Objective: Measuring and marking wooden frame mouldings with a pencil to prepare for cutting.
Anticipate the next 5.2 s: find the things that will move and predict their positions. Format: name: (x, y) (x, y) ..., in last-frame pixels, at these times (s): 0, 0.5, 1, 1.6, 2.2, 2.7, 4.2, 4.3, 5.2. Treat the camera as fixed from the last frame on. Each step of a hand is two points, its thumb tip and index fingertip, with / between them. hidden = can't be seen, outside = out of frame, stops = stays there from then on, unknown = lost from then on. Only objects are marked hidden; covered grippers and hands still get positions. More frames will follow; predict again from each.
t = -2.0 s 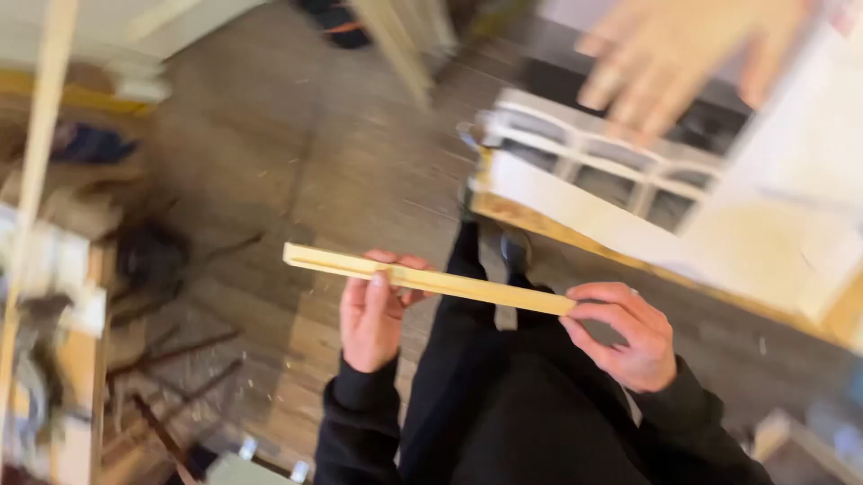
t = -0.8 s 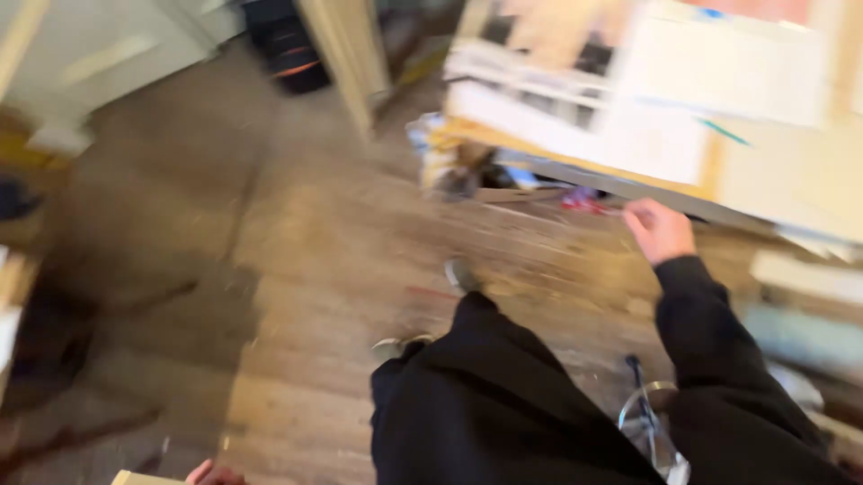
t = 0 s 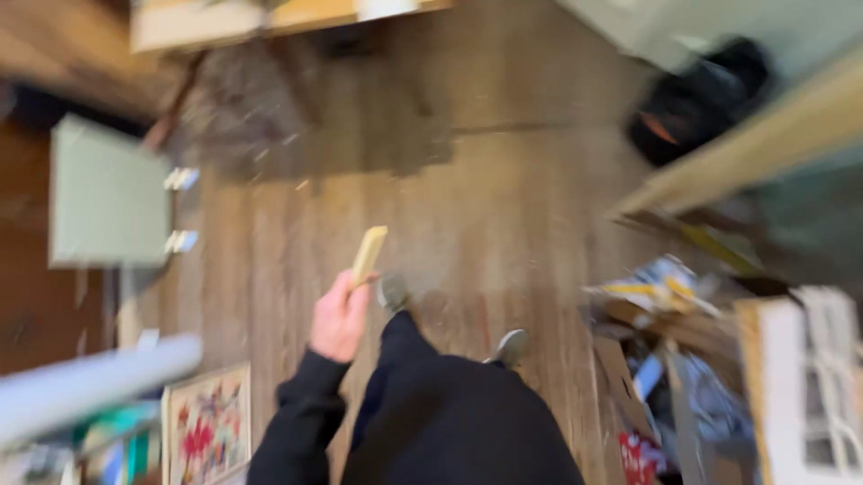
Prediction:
shorter mitred wooden moulding: (364, 263) (243, 246) (168, 247) (136, 140) (27, 6) outside outside outside (12, 35)
green pencil: (657, 473) (512, 203) outside outside outside outside outside outside outside
left hand: (362, 282)/(372, 270) (251, 260)/(253, 245) (172, 258)/(179, 249) (132, 142)/(142, 141) outside outside outside outside outside

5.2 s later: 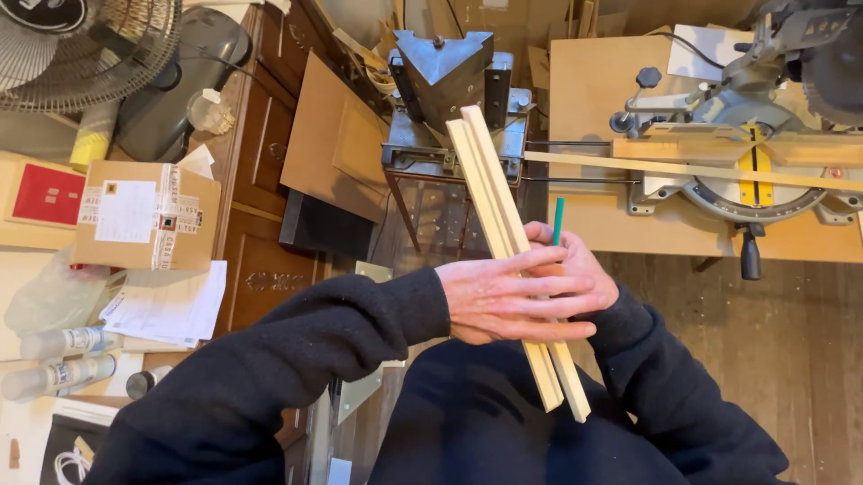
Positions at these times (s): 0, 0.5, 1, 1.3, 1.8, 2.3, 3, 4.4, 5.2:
shorter mitred wooden moulding: (506, 267) (497, 256) (489, 245) (484, 248) (481, 251) (481, 257) (477, 265) (448, 263) (451, 307)
longer pale wooden moulding: (526, 263) (513, 244) (510, 237) (507, 240) (506, 243) (507, 250) (503, 255) (462, 246) (456, 286)
green pencil: (557, 226) (559, 238) (566, 265) (563, 271) (565, 277) (565, 283) (565, 288) (556, 316) (574, 320)
left hand: (520, 327)/(595, 326) (491, 210)/(478, 154) (474, 199)/(507, 185) (468, 203)/(504, 171) (461, 215)/(497, 184) (462, 228)/(502, 210) (456, 244)/(500, 222) (419, 257)/(441, 224) (369, 322)/(351, 263)
right hand: (533, 239)/(522, 232) (522, 270)/(514, 257) (517, 279)/(513, 270) (519, 287)/(508, 268) (517, 295)/(504, 271) (517, 304)/(508, 284) (515, 309)/(528, 303) (509, 313)/(518, 267) (527, 337)/(521, 287)

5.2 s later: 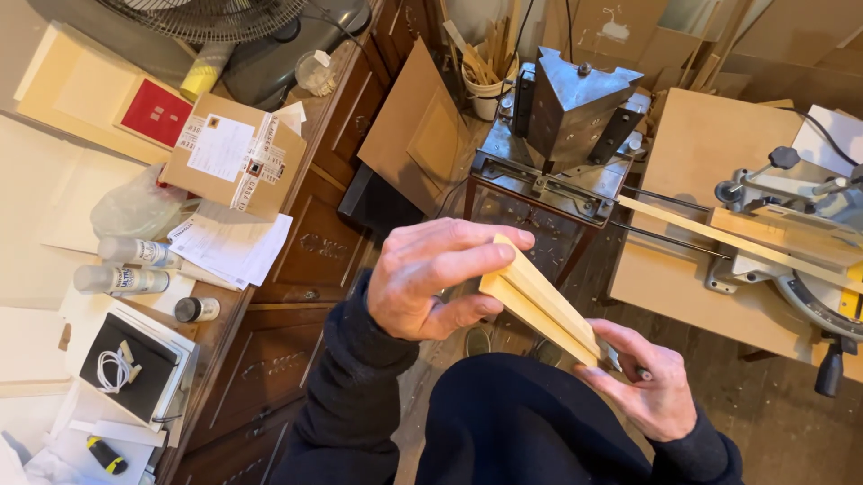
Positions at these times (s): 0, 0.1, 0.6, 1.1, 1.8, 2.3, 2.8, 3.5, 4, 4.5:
shorter mitred wooden moulding: (539, 321) (538, 321) (538, 327) (539, 319) (515, 274) (465, 251) (467, 245) (466, 249) (450, 233) (441, 239)
longer pale wooden moulding: (550, 302) (549, 302) (551, 305) (553, 297) (528, 258) (482, 239) (486, 237) (484, 243) (476, 230) (470, 229)
green pencil: (639, 370) (638, 371) (642, 371) (648, 366) (624, 337) (647, 341) (653, 388) (681, 374) (814, 408) (742, 403)
left hand: (501, 313)/(507, 250) (501, 314)/(499, 257) (506, 326)/(495, 267) (505, 312)/(493, 242) (576, 359)/(581, 270) (565, 317)/(569, 268) (528, 277)/(520, 245) (532, 284)/(522, 250) (485, 252)/(487, 226) (505, 266)/(499, 229)
right hand: (582, 372)/(591, 322) (582, 372)/(591, 321) (585, 372)/(596, 321) (590, 363)/(603, 313) (577, 342)/(585, 297) (586, 353)/(601, 289) (618, 326)/(629, 297) (623, 331)/(636, 302) outside/(738, 378) (687, 350)/(690, 335)

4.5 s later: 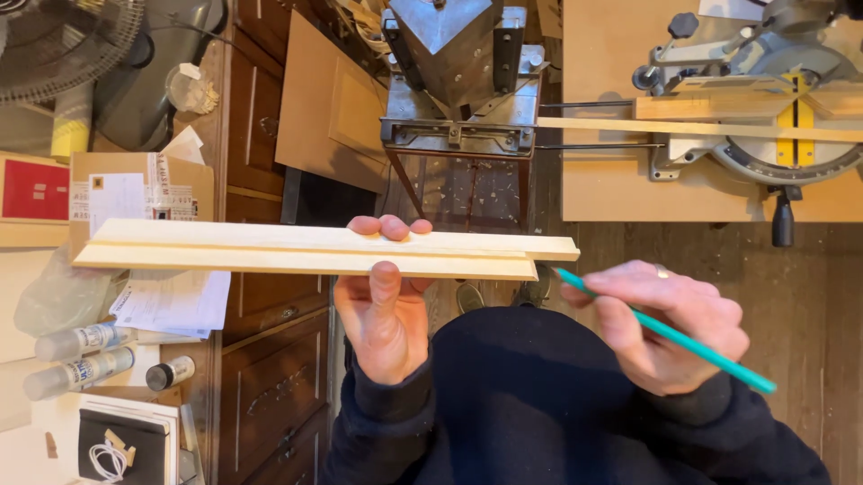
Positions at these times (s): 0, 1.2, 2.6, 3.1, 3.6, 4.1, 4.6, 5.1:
shorter mitred wooden moulding: (310, 261) (302, 267) (474, 223) (492, 235) (626, 238) (606, 211) (593, 158) (582, 143)
longer pale wooden moulding: (340, 240) (334, 244) (492, 222) (493, 227) (489, 257) (454, 278) (455, 271) (405, 195)
green pencil: (663, 330) (651, 333) (632, 264) (599, 291) (687, 319) (630, 264) (616, 217) (552, 205)
left hand: (387, 266)/(377, 225) (380, 270)/(367, 228) (532, 253)/(523, 230) (540, 273)/(525, 246) (522, 274)/(515, 262) (490, 290)/(480, 281) (479, 277)/(479, 268) (419, 202)/(421, 193)
right hand: (601, 288)/(600, 272) (585, 294)/(587, 284) (605, 260)/(592, 243) (577, 290)/(578, 276) (651, 311)/(661, 303) (612, 260)/(622, 257) (599, 209)/(614, 207) (518, 211)/(519, 192)

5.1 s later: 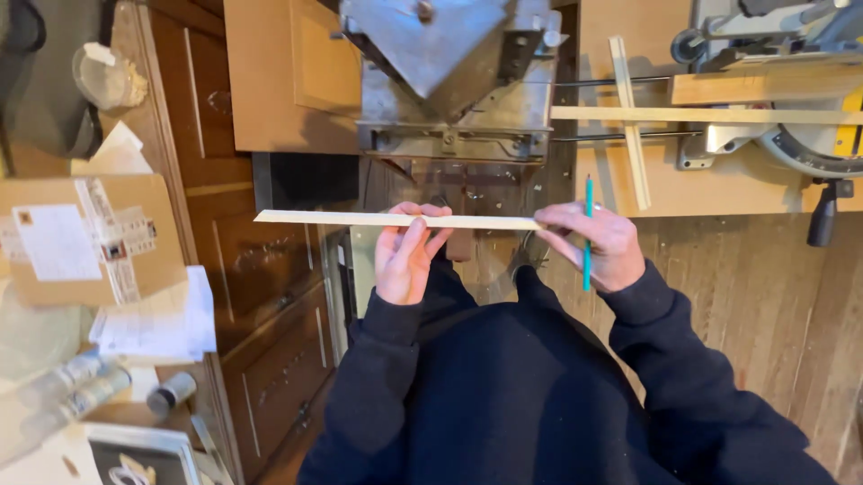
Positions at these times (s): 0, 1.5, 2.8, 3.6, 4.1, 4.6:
longer pale wooden moulding: (399, 220) (380, 125) (384, 129) (374, 139) (382, 138) (374, 131)
green pencil: (588, 233) hidden hidden (590, 163) (587, 152) (575, 153)
left hand: (418, 223)/(418, 211) (434, 138)/(438, 120) (426, 146)/(439, 123) (421, 142)/(431, 125) (418, 161)/(433, 148) (421, 146)/(428, 129)
right hand: (543, 237)/(544, 215) (616, 179)/(621, 182) (614, 154)/(620, 166) (599, 137)/(599, 140) (597, 137)/(599, 138) (586, 124)/(586, 124)

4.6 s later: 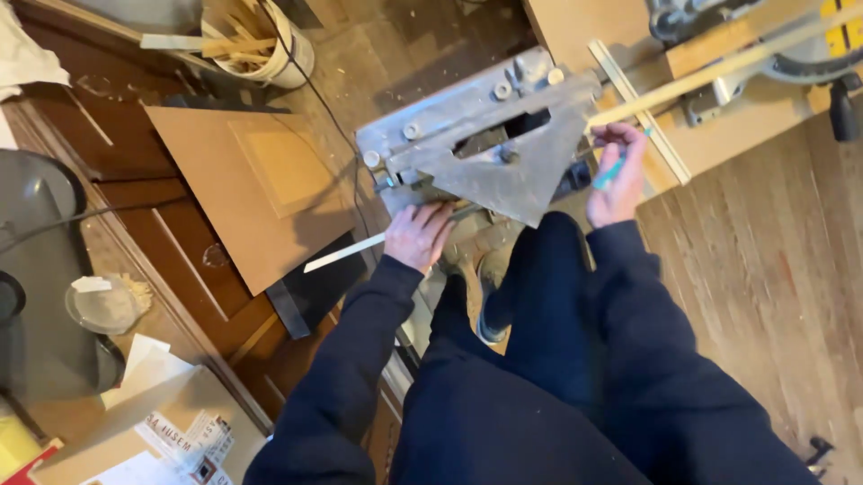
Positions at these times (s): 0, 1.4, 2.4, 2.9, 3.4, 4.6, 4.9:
green pencil: (618, 164) (604, 132) (593, 164) (595, 163) (589, 157) (614, 148) (618, 125)
right hand: (620, 136)/(611, 132) (568, 180)/(569, 143) (562, 161)/(565, 148) (559, 164)/(560, 157) (572, 156)/(572, 150) (566, 133)/(595, 113) (595, 122)/(615, 95)

